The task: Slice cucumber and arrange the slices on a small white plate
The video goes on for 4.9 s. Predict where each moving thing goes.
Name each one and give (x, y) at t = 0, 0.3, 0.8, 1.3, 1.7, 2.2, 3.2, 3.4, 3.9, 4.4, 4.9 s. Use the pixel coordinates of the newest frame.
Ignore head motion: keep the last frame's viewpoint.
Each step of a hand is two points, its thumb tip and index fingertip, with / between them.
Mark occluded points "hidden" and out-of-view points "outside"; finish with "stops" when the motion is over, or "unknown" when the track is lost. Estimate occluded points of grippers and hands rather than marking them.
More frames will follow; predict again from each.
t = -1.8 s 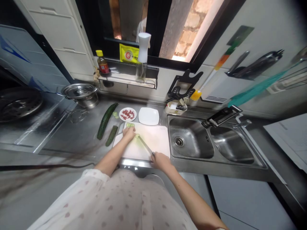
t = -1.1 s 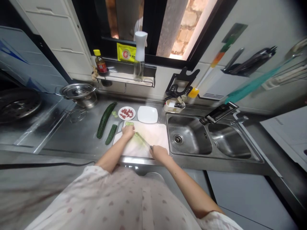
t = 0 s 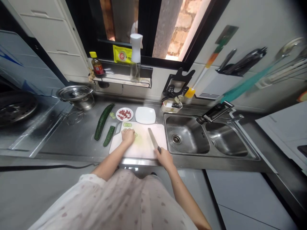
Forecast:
kitchen knife with black handle: (154, 141) (155, 140) (155, 139) (155, 139) (155, 139) (155, 139) (155, 139) (156, 139) (151, 141) (146, 145) (146, 145)
cucumber slice: (136, 135) (136, 135) (130, 139) (125, 135) (125, 134) hidden hidden hidden hidden hidden hidden
cucumber slice: (130, 125) (130, 125) (130, 125) (130, 125) (130, 125) (130, 124) (130, 125) (133, 128) (137, 135) stops
left hand: (135, 133)/(134, 134) (135, 134)/(135, 133) (128, 138)/(129, 138) (122, 136)/(124, 135) (124, 135)/(124, 134) (129, 126)/(128, 124) (129, 125)/(129, 123) (132, 127)/(132, 125) (135, 134)/(136, 131) stops
right hand: (156, 149)/(159, 151) (157, 147)/(159, 150) (156, 147)/(159, 150) (156, 147)/(159, 150) (157, 148)/(159, 151) (157, 148)/(159, 151) (157, 148)/(159, 151) (157, 148)/(159, 151) (154, 150)/(157, 152) (150, 153)/(153, 155) (150, 153)/(152, 155)

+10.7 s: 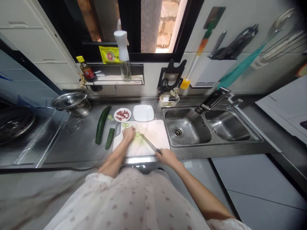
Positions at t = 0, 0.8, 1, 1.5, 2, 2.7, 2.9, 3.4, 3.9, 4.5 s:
kitchen knife with black handle: (151, 144) (156, 136) (156, 135) (155, 135) (155, 135) (156, 135) (155, 135) (156, 135) (155, 135) (147, 140)
cucumber slice: (137, 134) (139, 134) (139, 135) (128, 138) (126, 136) (126, 136) hidden hidden hidden hidden
cucumber slice: (127, 125) (127, 125) (127, 125) (127, 125) (127, 125) (127, 125) (127, 125) (127, 125) (137, 131) (137, 132)
left hand: (134, 131)/(135, 130) (138, 133)/(137, 133) (140, 134)/(138, 135) (127, 137)/(126, 138) (123, 138)/(123, 137) (125, 131)/(123, 130) (126, 126)/(124, 124) (125, 125)/(126, 124) (134, 130)/(135, 129) (135, 130)/(135, 129)
right hand: (157, 152)/(159, 154) (159, 145)/(161, 146) (158, 144)/(161, 146) (158, 144)/(161, 147) (158, 144)/(161, 147) (159, 144)/(161, 147) (159, 144)/(162, 147) (159, 144)/(162, 147) (159, 144)/(161, 146) (152, 149)/(155, 149)

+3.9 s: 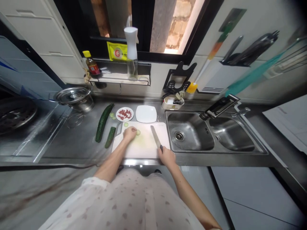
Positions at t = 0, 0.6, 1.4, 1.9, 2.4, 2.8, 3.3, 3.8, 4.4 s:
kitchen knife with black handle: (156, 138) (148, 143) (147, 144) (146, 144) (145, 143) (145, 143) (146, 144) (146, 142) (145, 141)
right hand: (159, 148)/(162, 150) (153, 153)/(155, 153) (152, 153)/(154, 154) (151, 155)/(153, 156) (150, 153)/(152, 154) (151, 153)/(152, 153) (152, 155)/(153, 156) (151, 152)/(152, 153) (151, 151)/(152, 152)

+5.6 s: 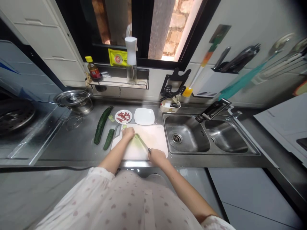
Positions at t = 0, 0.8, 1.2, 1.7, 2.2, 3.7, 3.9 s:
kitchen knife with black handle: (143, 143) (148, 148) (155, 142) stops
cucumber slice: (136, 135) (136, 135) (138, 135) (137, 136) (132, 143) (124, 142) (124, 142)
left hand: (134, 133)/(133, 133) (134, 134)/(134, 133) (137, 135)/(135, 135) (136, 135)/(136, 135) (131, 142)/(130, 144) (123, 129)/(122, 127) (124, 128)/(123, 127)
right hand: (150, 152)/(151, 154) (153, 157)/(154, 158) (157, 152)/(159, 154) stops

